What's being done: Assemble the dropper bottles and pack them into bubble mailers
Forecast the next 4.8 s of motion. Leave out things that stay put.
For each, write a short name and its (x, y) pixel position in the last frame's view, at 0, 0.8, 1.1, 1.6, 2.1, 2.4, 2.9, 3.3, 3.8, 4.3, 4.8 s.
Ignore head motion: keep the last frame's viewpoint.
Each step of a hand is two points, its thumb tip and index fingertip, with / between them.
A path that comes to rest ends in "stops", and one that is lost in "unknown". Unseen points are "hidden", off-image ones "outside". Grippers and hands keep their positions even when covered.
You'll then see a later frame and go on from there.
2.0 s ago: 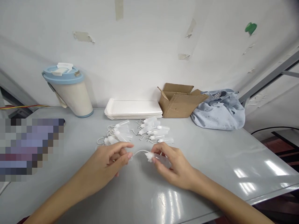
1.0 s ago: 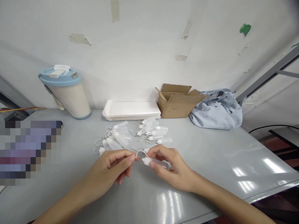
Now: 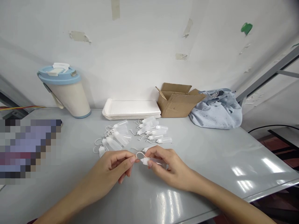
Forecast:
translucent dropper bottle with white tethered cap: (154, 163) (152, 165) (153, 162) (152, 165) (130, 157) (120, 150) (117, 151) stops
translucent dropper bottle with white tethered cap: (149, 149) (149, 149) (149, 149) (149, 149) (149, 149) (149, 149) (152, 149) (151, 150) (151, 159) stops
left hand: (137, 157)/(126, 175) (139, 163)/(127, 181) (136, 152)/(134, 171) (139, 162)/(132, 178) (119, 153)/(109, 167) (109, 148)/(96, 162) (102, 142)/(85, 155) (118, 146)/(112, 155) (129, 153)/(129, 162) (134, 155)/(129, 172) (134, 158)/(130, 171)
right hand: (149, 164)/(145, 161) (147, 169)/(140, 157) (147, 167)/(144, 153) (145, 171)/(141, 158) (148, 162)/(145, 143) (152, 155)/(145, 151) (154, 153)/(147, 148) (150, 153)/(146, 151) (151, 160)/(145, 158) (150, 161)/(145, 158) (148, 162)/(144, 158)

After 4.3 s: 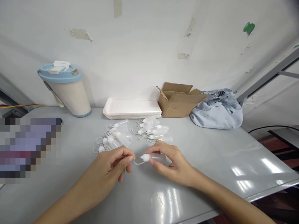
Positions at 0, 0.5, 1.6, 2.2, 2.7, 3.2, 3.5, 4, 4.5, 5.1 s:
translucent dropper bottle with white tethered cap: (154, 158) (152, 158) (153, 159) (153, 161) (153, 161) (151, 162) (151, 164) (151, 163) (151, 164) (151, 166)
left hand: (135, 155)/(130, 171) (135, 158)/(131, 171) (137, 155)/(129, 172) (138, 154)/(129, 173) (136, 157)/(129, 173) (138, 158)/(135, 172) (140, 159)/(136, 174) (142, 163)/(140, 169) (139, 162)/(136, 173) (142, 172)/(141, 176)
right hand: (151, 161)/(146, 158) (149, 161)/(145, 157) (151, 163)/(146, 158) (150, 164)/(145, 159) (149, 166)/(143, 159) (150, 165)/(141, 159) (149, 168)/(140, 161) (150, 168)/(140, 160) (149, 170)/(140, 161) (149, 171)/(140, 162)

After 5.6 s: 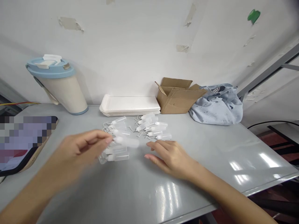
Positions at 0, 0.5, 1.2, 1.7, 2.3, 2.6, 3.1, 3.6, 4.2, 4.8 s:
translucent dropper bottle with white tethered cap: (164, 137) (163, 137) (160, 144) (153, 153) (151, 160) (151, 163) (151, 163) (152, 164) (152, 165) (152, 167)
left hand: (113, 143)/(112, 146) (101, 133)/(98, 135) (114, 139)/(112, 142) (127, 147)/(128, 148) (133, 155)/(134, 162) (133, 156)/(135, 163) (135, 156)/(135, 164) (135, 159)/(136, 166) (135, 159)/(135, 167) (135, 159)/(134, 168)
right hand: (148, 156)/(149, 150) (165, 144)/(167, 142) (160, 148)/(162, 147) (152, 156)/(152, 153) (150, 164)/(151, 161) (149, 167)/(151, 164) (150, 168)/(153, 165) (151, 169)/(153, 166) (152, 170)/(155, 168) (152, 171)/(155, 170)

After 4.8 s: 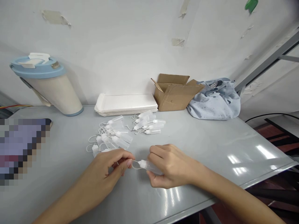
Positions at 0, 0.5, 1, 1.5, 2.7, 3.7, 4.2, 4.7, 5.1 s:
translucent dropper bottle with white tethered cap: (150, 166) (150, 165) (150, 166) (150, 169) (145, 154) (146, 154) (145, 155) (146, 153) (144, 156)
left hand: (132, 159)/(133, 167) (132, 159)/(133, 168) (132, 160)/(134, 168) (133, 163)/(134, 173) (132, 159)/(130, 169) (135, 160)/(135, 159) (133, 160)/(130, 175) (131, 156)/(130, 168) (133, 159)/(129, 174)
right hand: (151, 170)/(154, 168) (151, 169)/(154, 167) (150, 170)/(154, 169) (148, 173)/(153, 170) (147, 160)/(146, 153) (148, 160)/(146, 151) (149, 158)/(147, 151) (149, 158)/(148, 151) (146, 162)/(144, 154)

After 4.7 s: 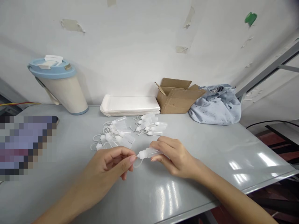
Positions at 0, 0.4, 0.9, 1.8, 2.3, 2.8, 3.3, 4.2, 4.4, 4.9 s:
translucent dropper bottle with white tethered cap: (149, 153) (147, 156) (121, 128) stops
translucent dropper bottle with white tethered cap: (155, 133) (155, 133) (154, 132) (153, 142) (152, 145) (149, 150) (149, 151) (148, 156) (147, 156) (148, 153)
left hand: (135, 155)/(133, 167) (136, 158)/(132, 172) (110, 128)/(109, 130) (129, 144)/(128, 141) (132, 150)/(128, 163) (131, 148)/(125, 166) (132, 149)/(126, 168) (134, 151)/(131, 168) (136, 152)/(133, 168) (131, 147)/(131, 164)
right hand: (152, 158)/(150, 152) (149, 162)/(147, 154) (160, 132)/(153, 126) (156, 146)/(147, 140) (154, 149)/(148, 142) (153, 155)/(146, 148) (153, 156)/(146, 150) (149, 163)/(142, 161) (149, 163)/(142, 162) (149, 159)/(144, 158)

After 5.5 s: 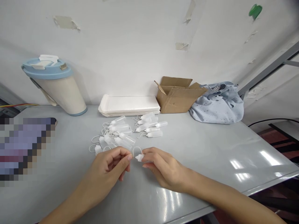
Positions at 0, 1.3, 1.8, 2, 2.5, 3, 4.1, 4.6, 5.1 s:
translucent dropper bottle with white tethered cap: (147, 159) (115, 135) stops
translucent dropper bottle with white tethered cap: (155, 134) (156, 136) (155, 145) (153, 152) (152, 156) (151, 160) (151, 162) stops
left hand: (134, 161)/(131, 167) (104, 130)/(105, 129) (121, 140)/(120, 140) (129, 152)/(130, 150) (131, 155)/(130, 166) (134, 157)/(130, 172) (136, 161)/(130, 177) (137, 165)/(128, 181) (137, 163)/(133, 175)
right hand: (148, 164)/(142, 165) (157, 139)/(152, 136) (151, 148)/(149, 144) (148, 157)/(144, 150) (148, 162)/(143, 155) (146, 166)/(142, 157) (147, 167)/(141, 162) (145, 171)/(139, 165) (145, 171)/(140, 163)

